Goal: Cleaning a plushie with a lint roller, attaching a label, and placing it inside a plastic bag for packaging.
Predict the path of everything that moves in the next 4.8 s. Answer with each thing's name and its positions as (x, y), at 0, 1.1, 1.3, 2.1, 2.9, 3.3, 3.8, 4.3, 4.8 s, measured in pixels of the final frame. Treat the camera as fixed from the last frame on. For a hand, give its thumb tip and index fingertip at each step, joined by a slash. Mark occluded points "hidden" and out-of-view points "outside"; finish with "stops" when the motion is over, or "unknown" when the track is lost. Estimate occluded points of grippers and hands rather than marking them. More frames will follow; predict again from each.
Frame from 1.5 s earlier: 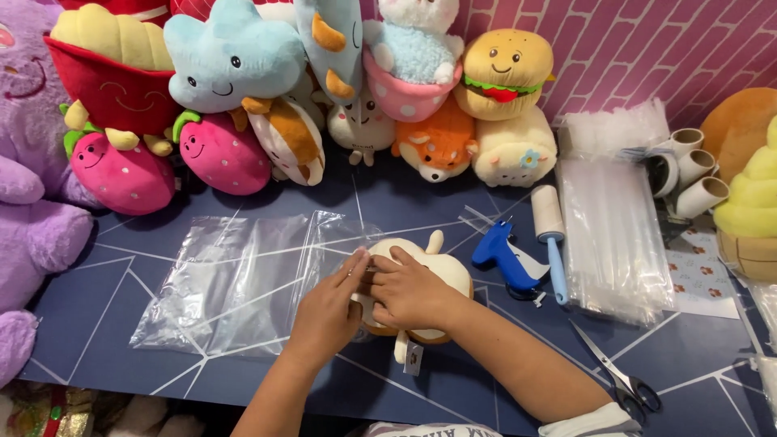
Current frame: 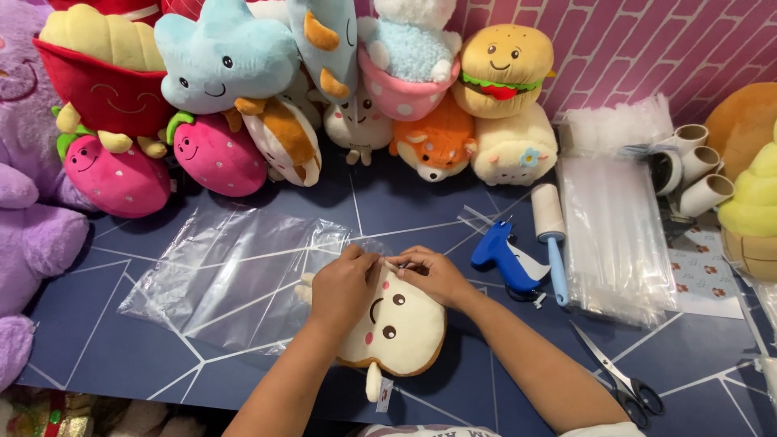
bread slice plushie with tag: (386, 318) (385, 309) (386, 303) (386, 297) (388, 292) stops
clear plastic bag: (249, 279) (290, 268) (287, 271) (285, 269) (298, 260) stops
left hand: (379, 263)/(377, 262) (326, 351)/(326, 353) (336, 354)/(336, 358) (340, 361)/(333, 371) (310, 339)/(322, 328) (318, 338)/(326, 324) (317, 336)/(321, 323) (315, 338)/(323, 324) (318, 339)/(325, 328)
right hand: (399, 276)/(392, 262) (346, 350)/(345, 342) (351, 334)/(365, 336) (364, 328)/(347, 330) (349, 327)/(340, 323) (343, 335)/(353, 322) (336, 347)/(353, 335) (353, 325)/(343, 329) (349, 325)/(337, 317)

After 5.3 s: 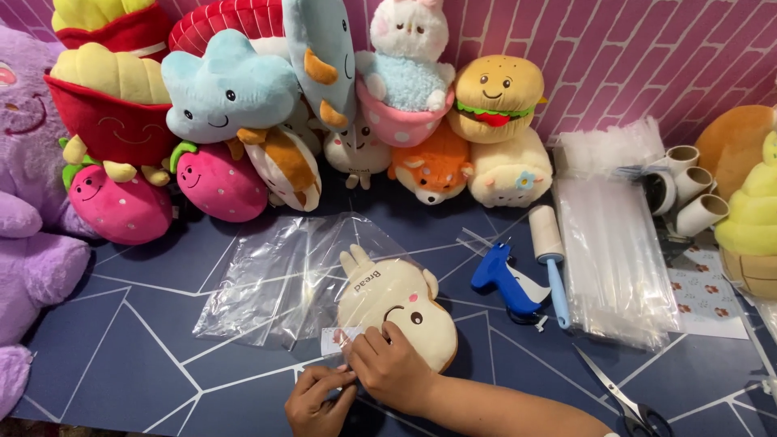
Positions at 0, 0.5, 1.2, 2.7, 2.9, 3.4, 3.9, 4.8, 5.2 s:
bread slice plushie with tag: (396, 313) (395, 316) (371, 307) (356, 307) (360, 320) (346, 311) (343, 321) (343, 307) (350, 314)
clear plastic bag: (303, 284) (308, 286) (300, 278) (324, 323) (322, 332) (313, 327) (311, 311) (311, 340) (320, 351)
left hand: (352, 375)/(352, 377) (352, 363)/(355, 365) (350, 355)/(319, 332) (430, 395)/(425, 362) (411, 380)/(393, 353) (427, 351)/(394, 290) (383, 320)/(359, 270) (320, 272)/(301, 270) (341, 275)/(336, 287)
right hand: (344, 345)/(365, 360) (458, 379)/(392, 301) (413, 359)/(391, 262) (414, 280)/(417, 263) (418, 302)/(408, 251) (404, 296)/(400, 264) (388, 353)/(376, 275) (443, 268)/(425, 286) (393, 289)/(398, 276)

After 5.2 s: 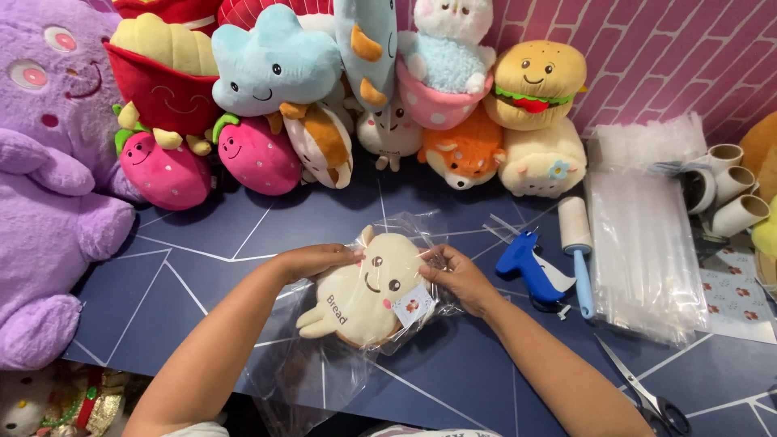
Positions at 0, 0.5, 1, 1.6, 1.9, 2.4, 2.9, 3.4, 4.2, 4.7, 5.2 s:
bread slice plushie with tag: (370, 291) (390, 297) (385, 310) (363, 318) (374, 292) (410, 310) (416, 317) (408, 304) (443, 299) stops
clear plastic bag: (342, 322) (372, 318) (373, 324) (373, 305) (378, 280) (407, 299) (413, 295) (400, 299) (407, 306) (409, 303) (400, 289)
left hand: (367, 252)/(359, 263) (386, 249)/(388, 251) (386, 248)/(387, 258) (362, 222)/(364, 226) (330, 223)/(330, 227) (372, 253)/(367, 247) (344, 232)/(362, 239) (334, 252)/(328, 251) (243, 247)/(244, 245) (334, 213)/(321, 231) (296, 190)/(298, 229)
right hand: (416, 268)/(420, 257) (451, 225)/(454, 215) (424, 264)/(419, 247) (460, 207)/(481, 183) (440, 238)/(448, 230) (434, 249)/(428, 250) (455, 228)/(448, 231) (413, 321)/(404, 279) (424, 239)/(427, 227) (405, 305)/(415, 263) (407, 294)/(420, 256)

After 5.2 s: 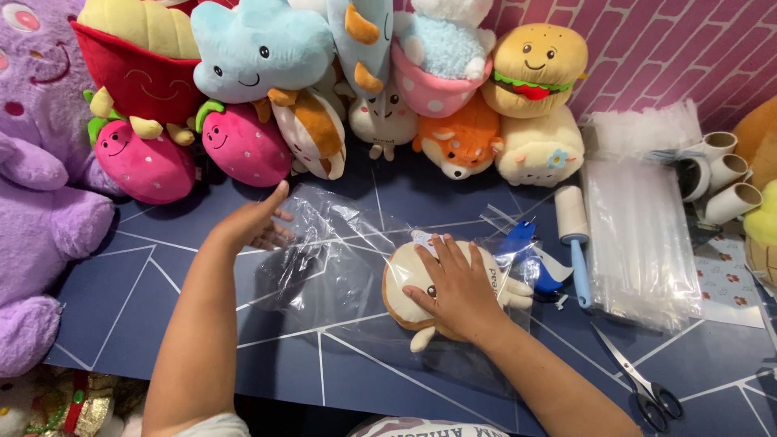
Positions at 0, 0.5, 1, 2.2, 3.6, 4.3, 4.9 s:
bread slice plushie with tag: (442, 289) (442, 288) (440, 285) (404, 312) (405, 309) (403, 302) (400, 297)
clear plastic bag: (398, 282) (390, 283) (391, 284) (398, 301) (400, 293) (399, 297) (400, 305)
left hand: (287, 181)/(290, 221) (258, 267)/(250, 296) (303, 334)/(304, 318) (344, 224)/(348, 221) (325, 231)/(333, 221) (332, 235)/(326, 216) (321, 218)/(317, 219)
right hand: (406, 287)/(418, 247) (405, 288)/(422, 247) (403, 284)/(419, 242) (454, 214)/(451, 231) (447, 227)/(439, 204) (436, 225)/(435, 208) (438, 201)/(438, 198)

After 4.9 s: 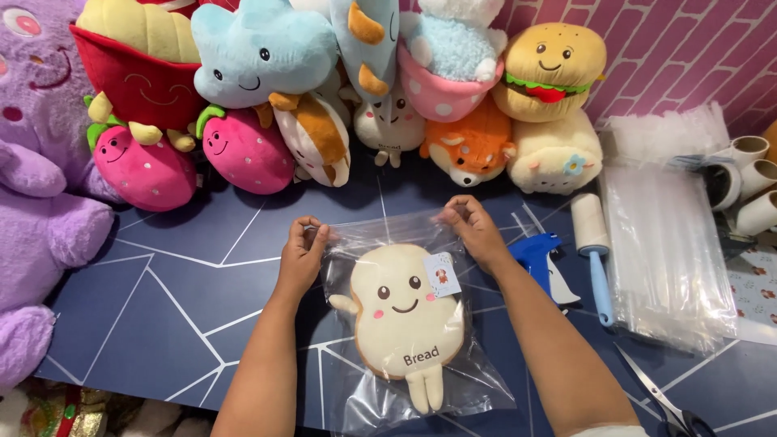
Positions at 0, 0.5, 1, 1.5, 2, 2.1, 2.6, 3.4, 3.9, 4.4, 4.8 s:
left hand: (324, 226)/(319, 227) (329, 235)/(327, 226) (312, 224)/(304, 216) (314, 227)/(304, 223) (305, 221)/(313, 215) (325, 223)/(321, 216) (331, 232)/(314, 206) (324, 234)/(318, 218) (320, 222)/(318, 221) (322, 233)/(316, 211) (336, 243)/(324, 220)
right hand: (446, 209)/(446, 206) (447, 225)/(444, 212) (448, 205)/(448, 211) (443, 210)/(442, 201) (464, 202)/(449, 193) (454, 201)/(447, 194) (443, 218)/(454, 183) (439, 218)/(440, 196) (441, 205)/(443, 201) (442, 218)/(441, 194) (437, 238)/(438, 203)

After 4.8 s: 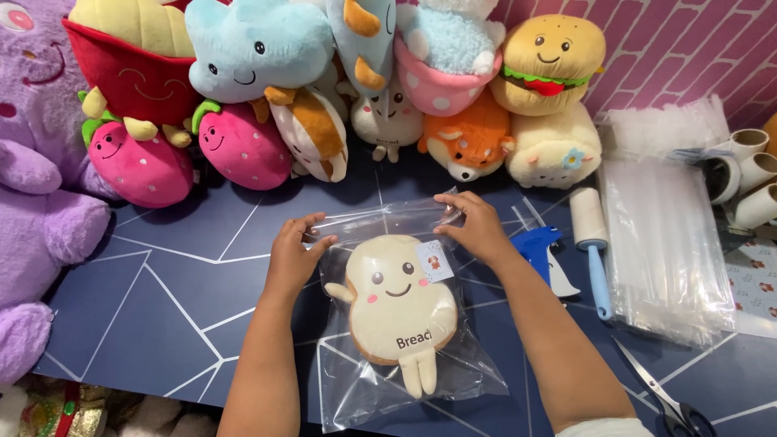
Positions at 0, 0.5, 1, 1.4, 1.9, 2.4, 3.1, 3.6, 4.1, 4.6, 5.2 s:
clear plastic bag: (401, 310) (400, 313) (398, 316) (397, 314) (396, 313) (397, 313) (398, 314) (399, 316) (399, 315) (403, 319) (405, 325)
left hand: (334, 240)/(321, 216) (333, 234)/(323, 230) (330, 225)/(319, 222) (330, 223)/(319, 219) (326, 226)/(319, 220) (324, 228)/(316, 221) (336, 247)/(327, 224) (336, 248)/(330, 235) (336, 241)/(331, 240) (338, 241)/(330, 244) (369, 238)/(364, 248)
right hand: (435, 234)/(435, 198) (438, 232)/(440, 209) (434, 226)/(439, 220) (434, 218)/(441, 196) (441, 215)/(449, 189) (438, 213)/(444, 205) (432, 233)/(436, 206) (433, 237)/(436, 211) (440, 229)/(442, 221) (437, 218)/(440, 213) (427, 222)/(434, 214)

